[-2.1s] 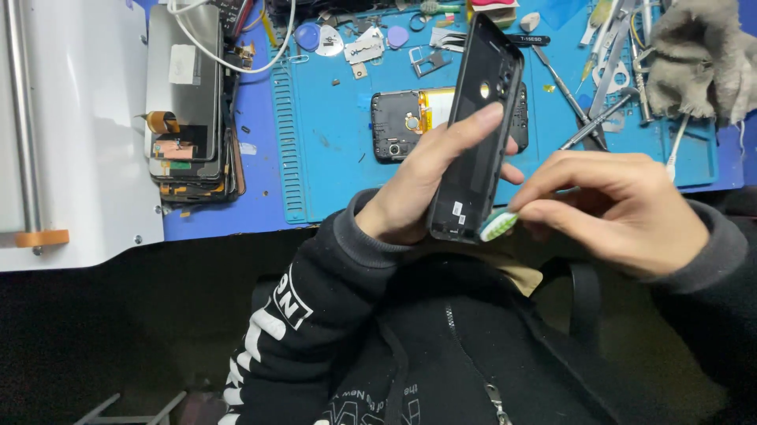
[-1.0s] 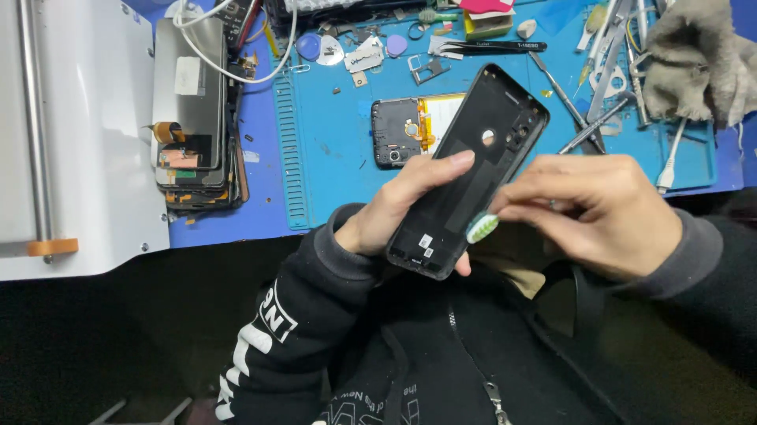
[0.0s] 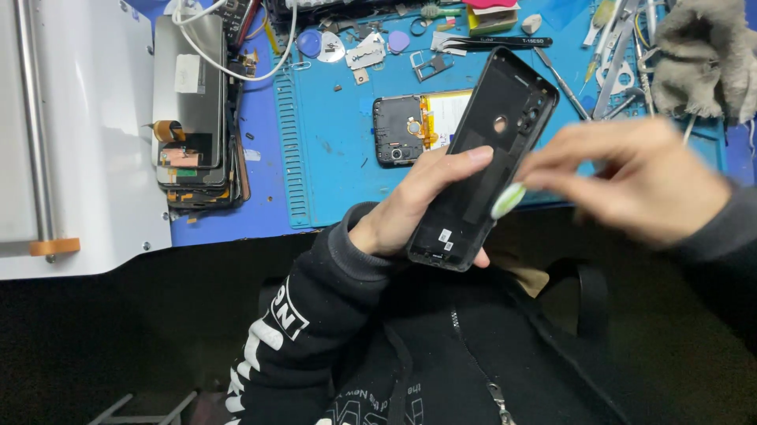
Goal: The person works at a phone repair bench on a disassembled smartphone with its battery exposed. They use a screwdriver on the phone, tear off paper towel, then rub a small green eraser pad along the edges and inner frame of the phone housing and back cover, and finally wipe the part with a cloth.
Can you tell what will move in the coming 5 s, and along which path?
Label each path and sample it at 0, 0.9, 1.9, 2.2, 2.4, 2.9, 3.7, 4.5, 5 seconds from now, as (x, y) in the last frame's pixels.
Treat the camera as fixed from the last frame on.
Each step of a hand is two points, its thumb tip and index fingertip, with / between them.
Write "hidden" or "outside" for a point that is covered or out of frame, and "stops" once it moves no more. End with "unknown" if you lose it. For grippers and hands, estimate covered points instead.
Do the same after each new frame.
black phone back cover: (484, 159) (480, 164) (478, 179) (473, 178) (474, 177) (467, 189) (431, 94) (367, 118) (374, 116)
green and white toothbrush: (519, 190) (543, 147) (510, 214) (526, 177) (496, 233) (642, 61) (520, 156) (459, 209) (491, 155)
left hand: (471, 165)/(497, 190) (484, 174)/(503, 188) (464, 157)/(496, 211) (465, 160)/(503, 199) (463, 159)/(501, 201) (451, 164)/(498, 205) (304, 185)/(378, 103) (320, 155)/(416, 54) (319, 137)/(421, 57)
right hand: (546, 181)/(531, 172) (551, 167)/(537, 155) (553, 186)/(531, 171) (553, 168)/(539, 157) (535, 201)/(515, 188) (662, 64)/(652, 59) (531, 136)/(528, 147) (475, 195)/(464, 195) (499, 168)/(487, 159)

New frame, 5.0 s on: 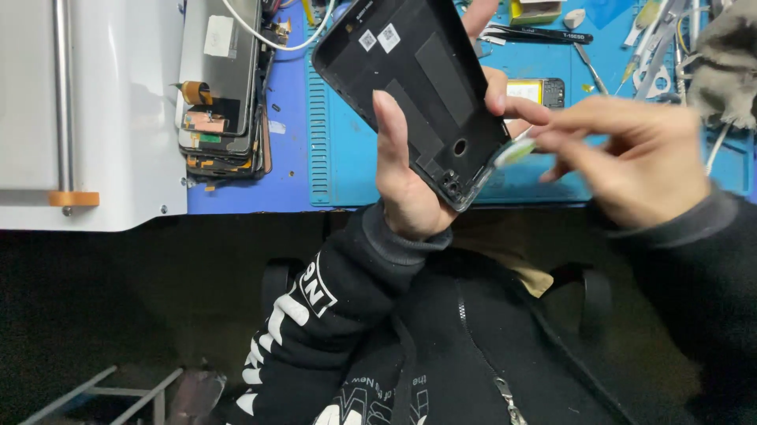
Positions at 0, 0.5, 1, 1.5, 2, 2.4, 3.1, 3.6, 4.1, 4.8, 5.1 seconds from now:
black phone back cover: (416, 92) (412, 88) (414, 96) (416, 96) (412, 96) (422, 104) (490, 111) (474, 103) (488, 121) (490, 133) (502, 135)
green and white toothbrush: (528, 145) (519, 161) (536, 140) (498, 183) (496, 184) (498, 197) (547, 187) (566, 150) (544, 121) (516, 190) (505, 227)
left hand: (361, 108)/(469, 35) (356, 99)/(469, 29) (368, 106)/(466, 39) (363, 95)/(461, 37) (373, 85)/(462, 36) (386, 87)/(464, 36) (457, 93)/(496, 58) (452, 66)/(508, 65) (465, 90)/(520, 86) (469, 98)/(505, 74) (478, 104)/(507, 77)
right hand: (534, 159)/(522, 149) (523, 192)/(513, 187) (546, 139)/(533, 129) (534, 145)/(516, 137) (523, 177)/(511, 163) (533, 165)/(522, 156) (561, 196)/(553, 186) (589, 147)/(579, 137) (574, 90)/(561, 84) (552, 153)/(542, 140) (542, 179)/(525, 173)

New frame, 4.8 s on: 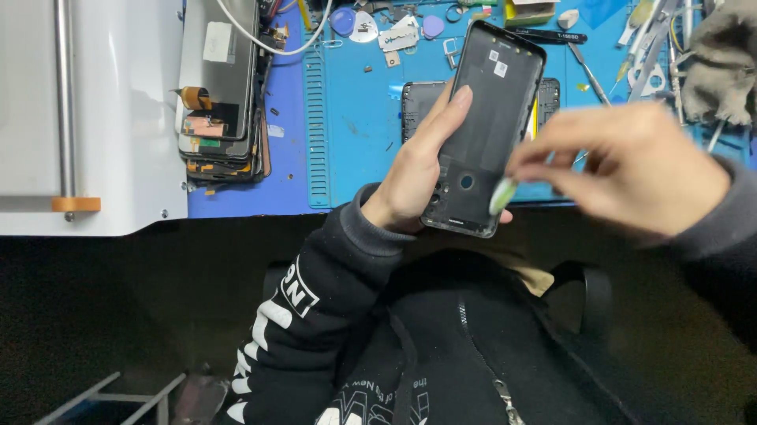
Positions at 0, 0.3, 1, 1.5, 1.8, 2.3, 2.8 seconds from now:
black phone back cover: (484, 130) (495, 132) (497, 124) (349, 170) (362, 146) (372, 137) (372, 137)
green and white toothbrush: (510, 185) (500, 222) (503, 126) (717, 67) (642, 86) (669, 88) (669, 88)
gray cloth rag: (720, 68) (720, 68) (720, 68) (720, 68) (720, 68) outside (693, 263)
left hand: (462, 95)/(497, 71) (470, 101)/(499, 74) (470, 93)/(515, 80) (335, 152)/(349, 108) (327, 176)/(280, 114) (341, 227)/(310, 147) (542, 217)/(545, 84)
right hand: (545, 149)/(535, 136) (536, 174)/(519, 169) (513, 155)/(495, 148) (739, 79)/(724, 69) (636, 89)/(662, 95) outside (742, 168)/outside

